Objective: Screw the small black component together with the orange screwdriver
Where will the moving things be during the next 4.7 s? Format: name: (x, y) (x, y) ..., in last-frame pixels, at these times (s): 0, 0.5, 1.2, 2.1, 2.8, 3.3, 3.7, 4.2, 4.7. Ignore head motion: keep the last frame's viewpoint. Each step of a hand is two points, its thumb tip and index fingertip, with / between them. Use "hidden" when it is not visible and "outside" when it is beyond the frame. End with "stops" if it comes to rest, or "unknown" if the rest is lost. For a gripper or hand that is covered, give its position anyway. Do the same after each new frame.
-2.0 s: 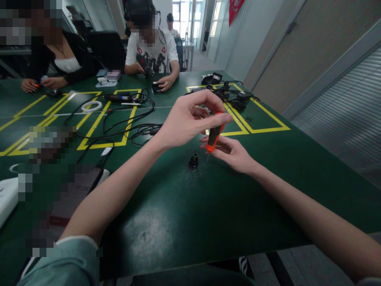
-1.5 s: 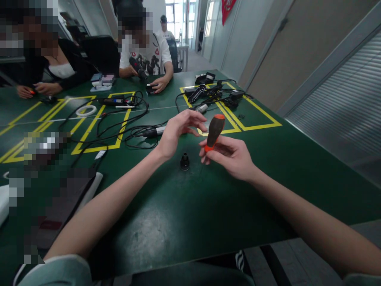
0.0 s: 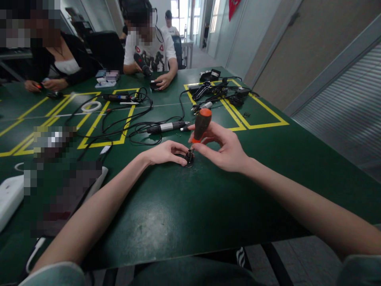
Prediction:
orange and black screwdriver: (200, 130) (194, 131) (199, 129) (196, 131) (197, 124) (193, 125) stops
left hand: (188, 167)/(194, 157) (189, 169)/(189, 157) (187, 163)/(191, 163) (200, 168)/(194, 158) (198, 165)/(193, 154) (197, 166)/(194, 155) (197, 166)/(194, 158) (187, 153)/(195, 154) (190, 149)/(195, 150)
right hand: (191, 146)/(185, 132) (188, 149)/(184, 139) (184, 142)/(177, 132) (192, 137)/(181, 114) (198, 119)/(183, 107) (192, 120)/(175, 114) (196, 114)/(175, 110) (189, 119)/(174, 116) (189, 120)/(174, 116)

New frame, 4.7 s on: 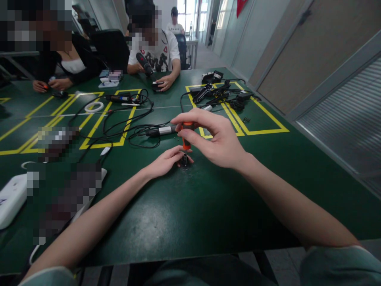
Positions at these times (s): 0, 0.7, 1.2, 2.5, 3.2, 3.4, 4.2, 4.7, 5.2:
orange and black screwdriver: (187, 138) (186, 138) (187, 136) (196, 134) (195, 137) (192, 140) (197, 139) (192, 141) (192, 139)
left hand: (187, 154)/(192, 155) (182, 159)/(185, 153) (188, 167)/(183, 155) (190, 167)/(185, 156) (189, 169)/(187, 159) (189, 169)/(182, 162) (182, 172)/(189, 158) (180, 163)/(190, 157) (183, 160)/(186, 166)
right hand: (181, 132)/(168, 127) (183, 133)/(167, 123) (182, 134)/(173, 127) (192, 139)/(193, 112) (186, 150)/(186, 137) (185, 151)/(183, 143) (181, 154)/(191, 147) (183, 156)/(185, 155) (180, 159)/(188, 150)

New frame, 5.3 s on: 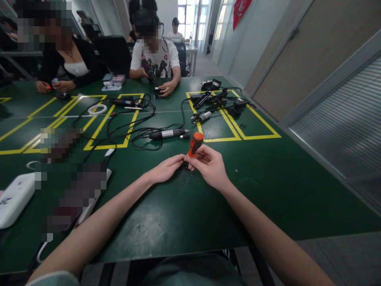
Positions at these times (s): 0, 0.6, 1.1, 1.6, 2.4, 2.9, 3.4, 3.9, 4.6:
orange and black screwdriver: (194, 147) (196, 140) (195, 142) (195, 137) (194, 143) (196, 139) (192, 143) (196, 142) (196, 140)
left hand: (185, 161)/(188, 168) (184, 160)/(186, 168) (182, 171)/(185, 162) (190, 173)/(187, 165) (190, 174)/(188, 166) (190, 172)/(187, 162) (190, 172)/(188, 166) (179, 166)/(184, 166) (183, 161)/(187, 166)
right hand: (183, 161)/(189, 157) (186, 155)/(190, 154) (186, 156)/(191, 153) (188, 154)/(188, 154) (184, 158)/(189, 156) (187, 155)/(190, 153) (183, 158)/(187, 155) (185, 156)/(189, 155) (186, 156)/(191, 155)

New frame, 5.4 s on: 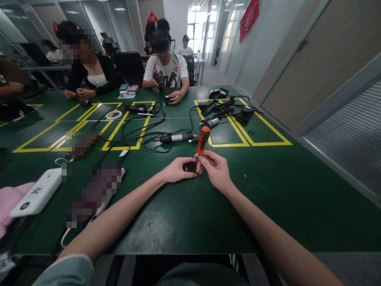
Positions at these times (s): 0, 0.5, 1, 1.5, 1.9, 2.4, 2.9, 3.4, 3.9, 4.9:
orange and black screwdriver: (202, 141) (202, 142) (206, 141) (203, 146) (206, 148) (208, 142) (213, 149) (211, 147) (206, 145) (206, 151)
right hand: (196, 156)/(194, 157) (196, 156)/(194, 158) (198, 155)/(196, 156) (197, 158)/(195, 158) (197, 158)/(199, 152) (200, 155)/(206, 146) (198, 158)/(201, 148) (199, 157)/(204, 148) (200, 156)/(196, 151) (196, 160)/(199, 153)

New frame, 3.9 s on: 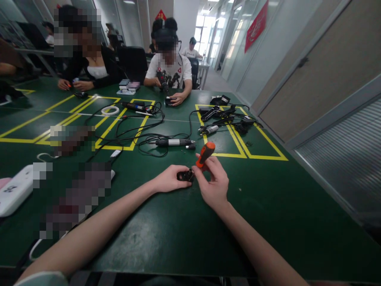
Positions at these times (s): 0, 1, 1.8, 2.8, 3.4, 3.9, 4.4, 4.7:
orange and black screwdriver: (204, 156) (203, 161) (206, 161) (207, 161) (206, 158) (203, 158) (200, 164) (200, 162)
right hand: (196, 166)/(192, 160) (191, 170)/(196, 163) (197, 171)/(191, 164) (196, 170)/(194, 165) (197, 167)/(194, 159) (196, 168)/(193, 160) (190, 172)/(190, 168) (191, 172)/(191, 169)

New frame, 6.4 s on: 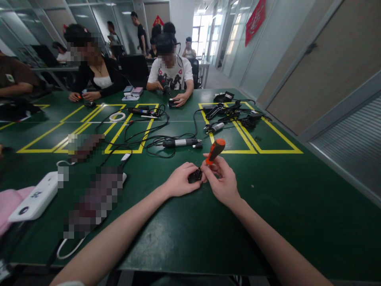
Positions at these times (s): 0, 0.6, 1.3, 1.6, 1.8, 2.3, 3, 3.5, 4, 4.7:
orange and black screwdriver: (213, 153) (211, 153) (215, 155) (214, 154) (218, 160) (214, 154) stops
right hand: (202, 167)/(200, 157) (202, 168)/(206, 154) (203, 168)/(203, 160) (205, 168)/(205, 157) (204, 169)/(202, 159) (207, 168)/(206, 156) (204, 168)/(209, 159) (204, 167)/(201, 158) (203, 170)/(201, 158) (205, 169)/(206, 160)

